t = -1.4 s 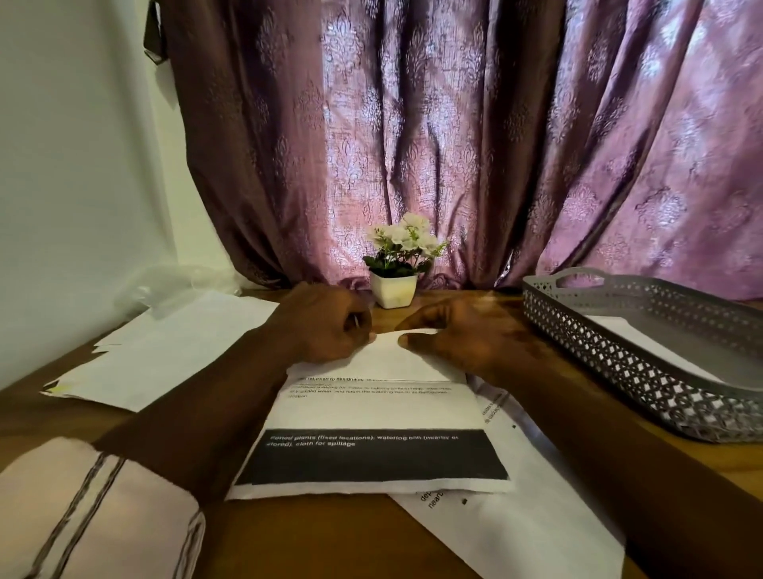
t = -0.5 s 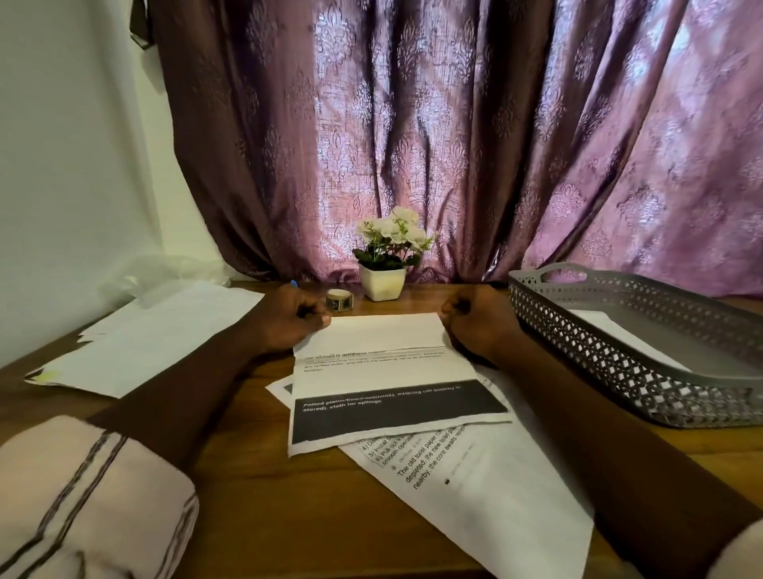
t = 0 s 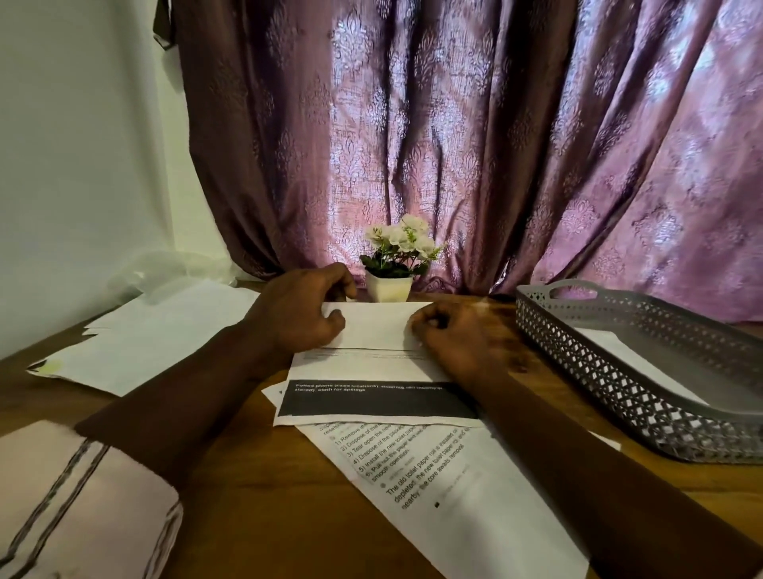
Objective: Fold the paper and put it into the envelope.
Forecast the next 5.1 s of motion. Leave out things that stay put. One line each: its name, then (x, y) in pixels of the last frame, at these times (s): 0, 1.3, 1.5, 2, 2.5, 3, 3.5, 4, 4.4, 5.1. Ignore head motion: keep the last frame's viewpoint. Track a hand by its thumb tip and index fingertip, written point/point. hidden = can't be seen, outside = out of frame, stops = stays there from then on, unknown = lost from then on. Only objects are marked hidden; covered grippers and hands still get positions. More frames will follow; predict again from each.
printed sheet with black band: (377, 364) (385, 375) (387, 346) (385, 355) (408, 354) (378, 351) (343, 346) (317, 354) (336, 354) (336, 354)
white envelope with yellow flap: (149, 339) (149, 339) (149, 339) (149, 339) (149, 339) (149, 339) (149, 339) (166, 320) (287, 237) (344, 224)
left hand: (343, 318)/(351, 297) (386, 363)/(358, 342) (367, 326)/(353, 301) (382, 360)/(366, 344) (414, 365)/(389, 330) (390, 355)/(378, 327) (335, 325)/(315, 296) (258, 328)/(230, 314) (275, 243)/(258, 243) (306, 263)/(300, 265)
right hand: (415, 325)/(410, 327) (413, 351)/(421, 344) (420, 325)/(420, 316) (409, 349)/(404, 347) (398, 361)/(433, 333) (381, 361)/(389, 332) (357, 346)/(357, 325) (329, 358)/(331, 345) (334, 326)/(342, 292) (418, 255)/(403, 241)

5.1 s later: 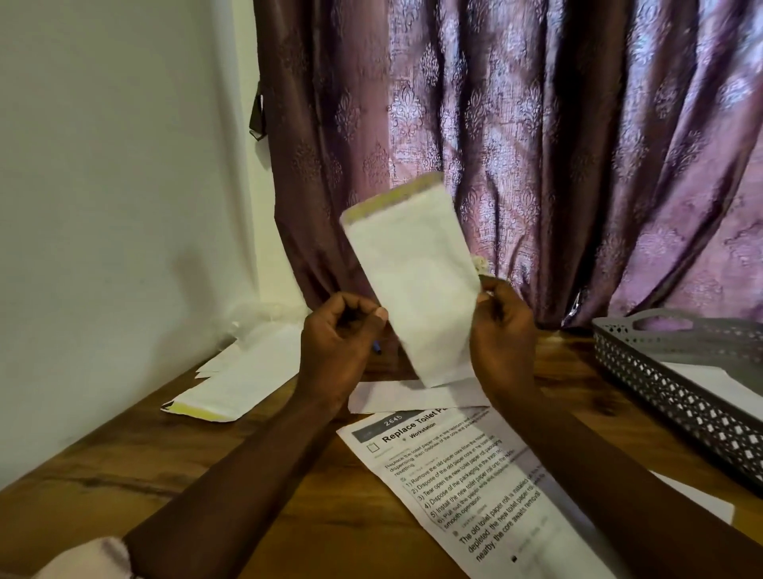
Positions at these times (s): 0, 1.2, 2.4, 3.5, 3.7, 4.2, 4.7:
printed sheet with black band: (417, 396) hidden hidden (384, 397) (385, 396) (391, 401) (366, 399)
white envelope with yellow flap: (417, 281) (503, 402) (521, 413) (517, 390) (521, 385) (516, 377) (500, 363)
left hand: (378, 310)/(374, 312) (389, 375)/(398, 370) (409, 376)/(406, 363) (380, 381)/(362, 373) (360, 376)/(344, 365) (415, 369)/(387, 377) (387, 366)/(370, 384)
right hand: (484, 296)/(467, 283) (393, 423)/(404, 346) (393, 416)/(413, 337) (415, 382)/(428, 371) (431, 369)/(438, 368) (456, 382)/(446, 378) (442, 387)/(434, 352)

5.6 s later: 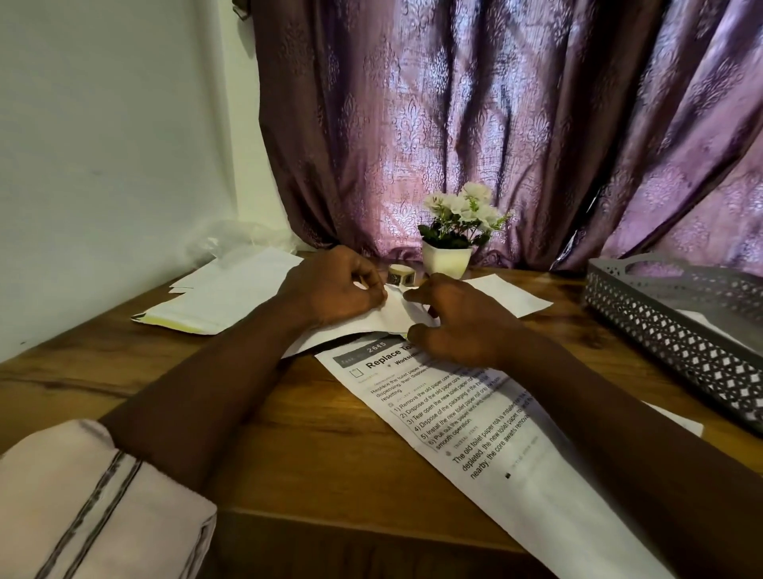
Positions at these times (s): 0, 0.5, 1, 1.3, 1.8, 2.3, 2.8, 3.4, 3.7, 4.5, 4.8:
printed sheet with black band: (364, 322) (381, 322) (367, 337) (338, 344) (343, 319) (353, 307) (370, 321) (364, 325) (366, 325) hidden hidden
white envelope with yellow flap: (483, 296) (505, 315) (497, 318) (495, 321) (497, 322) (507, 322) (498, 321) (498, 329) (498, 327) (489, 333) (490, 334)
left hand: (393, 298)/(382, 296) (397, 316)/(399, 291) (375, 320)/(386, 297) (391, 300)/(386, 293) (350, 302)/(334, 300) (345, 294)/(345, 265) (391, 319)/(355, 261) (384, 314)/(361, 258) (390, 309)/(371, 261) (349, 283)/(344, 273) (368, 324)/(371, 296)
right hand: (405, 331)/(408, 299) (408, 309)/(411, 299) (404, 312)/(404, 309) (400, 322)/(400, 304) (394, 313)/(394, 297) (397, 348)/(403, 269) (370, 348)/(382, 267) (381, 348)/(389, 277) (380, 348)/(385, 275) (388, 333)/(381, 310) (387, 325)/(386, 304)

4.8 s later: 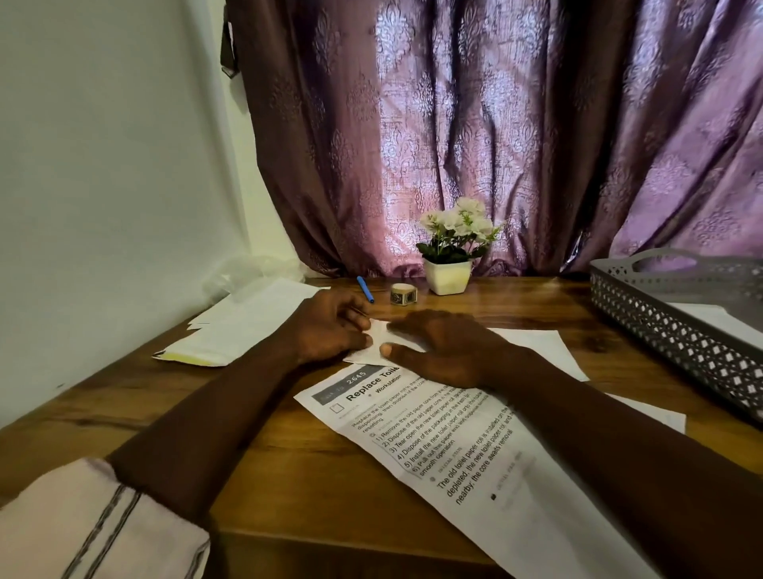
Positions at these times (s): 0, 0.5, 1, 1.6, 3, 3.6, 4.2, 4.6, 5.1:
white envelope with yellow flap: (489, 346) (472, 345) (471, 344) (486, 351) (465, 305) (476, 342) (453, 346) stops
small roll of stamps: (404, 294) (404, 294) (404, 294) (404, 294) (404, 294) (404, 294) (410, 291) (430, 290) (435, 299)
left hand: (369, 345)/(370, 318) (383, 336)/(373, 307) (367, 347)/(371, 302) (385, 330)/(365, 329) (357, 324)/(351, 276) (368, 339)/(364, 338) (421, 297)/(407, 284) (431, 302)/(422, 307) (443, 305)/(425, 311)
right hand: (382, 346)/(386, 324) (408, 331)/(442, 313) (411, 325)/(434, 303) (386, 343)/(386, 329) (404, 302)/(398, 280) (379, 323)/(391, 336) (416, 327)/(418, 338) (449, 295)/(447, 281) (461, 297)/(453, 291)

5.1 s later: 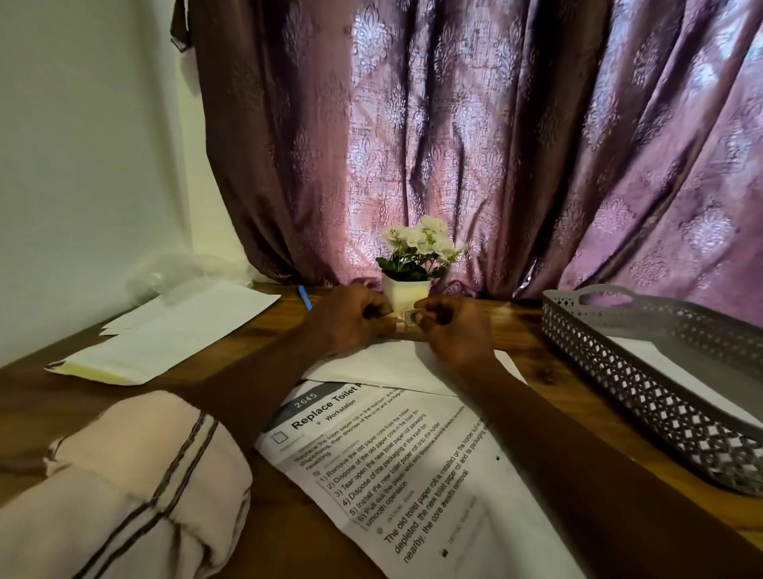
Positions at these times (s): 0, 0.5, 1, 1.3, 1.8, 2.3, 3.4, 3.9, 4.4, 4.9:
small roll of stamps: (393, 319) (356, 309) stops
small postage stamp: (411, 318) (414, 327) (481, 317) (505, 350) (497, 359) (496, 358) (494, 357) stops
left hand: (401, 324)/(382, 330) (358, 314)/(343, 301) (461, 355)/(435, 350) (461, 355)/(442, 347) (462, 356)/(442, 346) (459, 357)/(441, 344) stops
right hand: (420, 317)/(412, 311) (417, 324)/(407, 320) (485, 307)/(480, 310) (505, 349)/(502, 348) (491, 352)/(492, 357) (494, 354)/(492, 355) (490, 354)/(488, 352) (491, 355)/(487, 354) (510, 365)/(488, 359) (499, 368)/(497, 360)

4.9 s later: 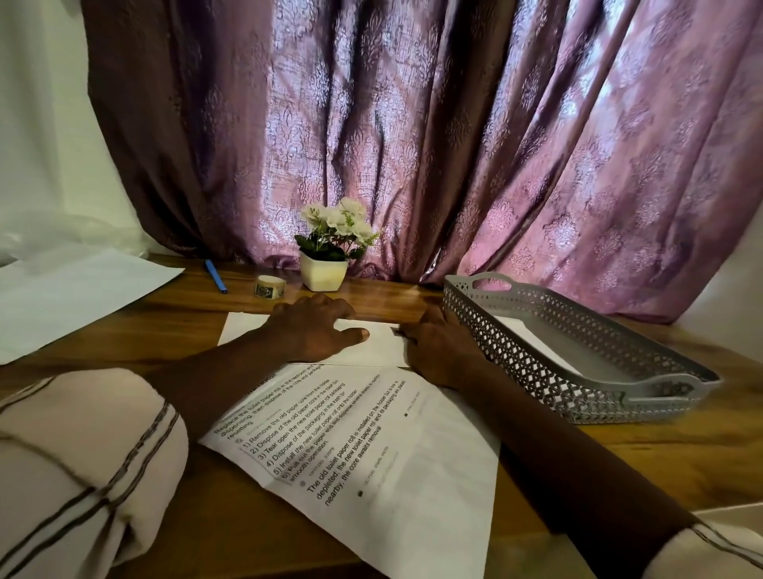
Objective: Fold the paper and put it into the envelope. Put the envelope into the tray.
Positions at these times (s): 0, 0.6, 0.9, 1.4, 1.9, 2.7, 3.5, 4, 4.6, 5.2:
white envelope with yellow flap: (334, 343) (333, 341) (323, 325) (474, 245) (553, 327) (528, 340) stops
printed sheet titled Replace Toilet Paper Roll: (360, 445) (360, 445) (360, 445) (360, 445) (360, 445) (360, 445) (304, 395) (367, 385) (360, 372) (351, 364)
small postage stamp: (397, 331) (399, 327) (409, 314) hidden hidden hidden hidden hidden hidden hidden
left hand: (368, 330)/(353, 317) (368, 332)/(351, 318) (351, 300)/(354, 293) (444, 382)/(462, 338) (443, 386)/(434, 372) (380, 303)/(377, 283) (314, 321)/(300, 313) (319, 307)/(296, 309) (311, 285)/(308, 278) (335, 321)/(332, 312)
right hand: (405, 342)/(403, 336) (405, 316)/(406, 294) (392, 312)/(393, 295) (548, 257)/(552, 264) (612, 337)/(623, 329) (378, 338)/(366, 317) (305, 349)/(316, 331) (332, 334)/(365, 325) (331, 331)/(363, 321) (384, 314)/(384, 308)

